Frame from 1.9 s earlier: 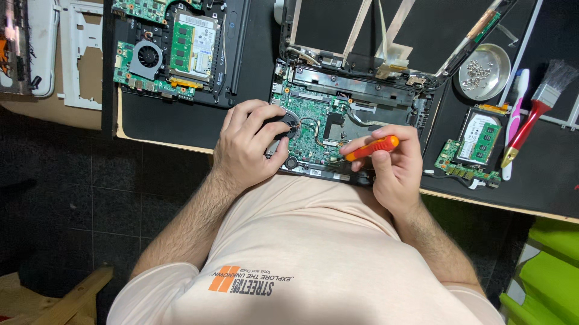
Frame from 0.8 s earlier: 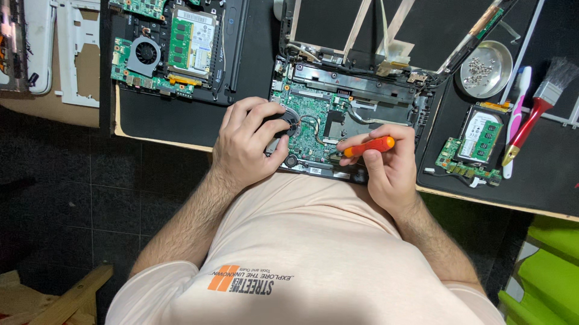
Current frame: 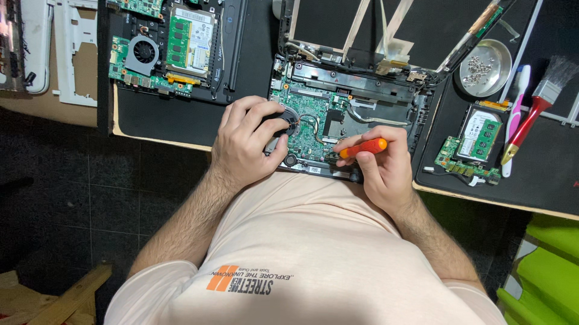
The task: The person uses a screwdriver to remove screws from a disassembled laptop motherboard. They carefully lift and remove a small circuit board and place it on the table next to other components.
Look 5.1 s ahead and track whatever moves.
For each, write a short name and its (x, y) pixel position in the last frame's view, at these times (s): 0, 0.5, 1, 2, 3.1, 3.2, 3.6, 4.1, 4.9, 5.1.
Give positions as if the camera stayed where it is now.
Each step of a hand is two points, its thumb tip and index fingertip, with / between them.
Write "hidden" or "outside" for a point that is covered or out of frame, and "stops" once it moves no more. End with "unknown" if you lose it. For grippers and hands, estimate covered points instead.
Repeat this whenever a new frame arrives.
red and orange screwdriver: (362, 148) (360, 149) (353, 154) (360, 154) (357, 152) (359, 151) (359, 151) (367, 153) (373, 153) (372, 153)
left hand: (285, 132)/(287, 125) (285, 131)/(287, 125) (285, 132)/(288, 125) (285, 132)/(287, 125) (285, 131)/(287, 125) (285, 132)/(287, 125) (289, 135)/(287, 128) (333, 152)/(319, 159) (336, 153)/(328, 147) (335, 152)/(327, 147)
right hand: (362, 152)/(365, 137) (359, 153)/(363, 138) (356, 157)/(350, 135) (349, 155)/(353, 141) (345, 154)/(351, 140) (348, 154)/(353, 140) (346, 154)/(353, 140) (357, 156)/(365, 142) (362, 154)/(370, 143) (362, 155)/(371, 142)

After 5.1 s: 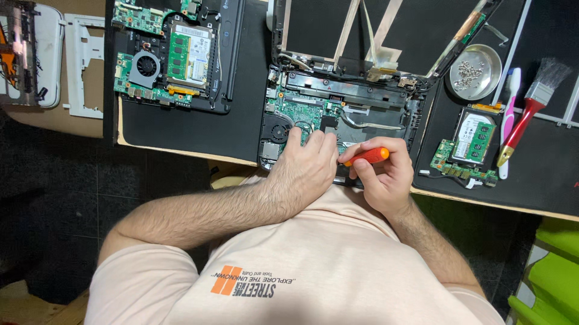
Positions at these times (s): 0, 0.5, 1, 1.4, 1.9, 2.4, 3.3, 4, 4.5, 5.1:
red and orange screwdriver: (366, 157) (363, 159) (353, 160) (350, 163) (352, 164) (349, 169) (346, 161) (353, 158) (353, 158) (358, 160)
left hand: (331, 158)/(323, 153) (316, 155)/(313, 153) (320, 162)/(313, 159) (320, 161)/(313, 162) (319, 162)/(315, 161) (318, 163)/(314, 162) (318, 163)/(313, 161) (318, 163)/(313, 160) (319, 164)/(313, 161) (324, 160)/(317, 160)
right hand: (357, 159)/(365, 147) (354, 161)/(362, 149) (345, 162)/(351, 152) (344, 165)/(345, 142) (349, 168)/(346, 142) (339, 178)/(353, 153) (353, 167)/(343, 148) (365, 164)/(349, 141) (366, 164)/(350, 142) (375, 167)/(357, 149)

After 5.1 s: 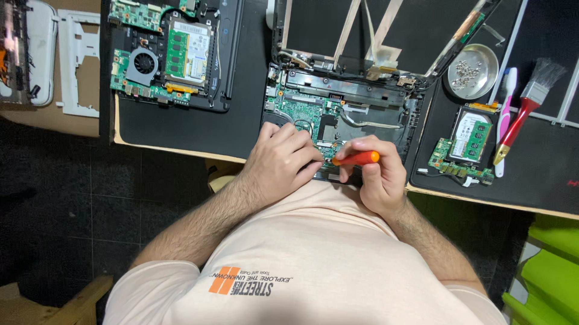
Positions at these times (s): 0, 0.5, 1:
red and orange screwdriver: (356, 159) (363, 174) (372, 178)
left hand: (322, 159)/(316, 159) (334, 158)/(334, 164) (352, 150)/(360, 151)
right hand: (374, 166)/(356, 148) (337, 165)/(335, 158) (353, 159)/(354, 150)

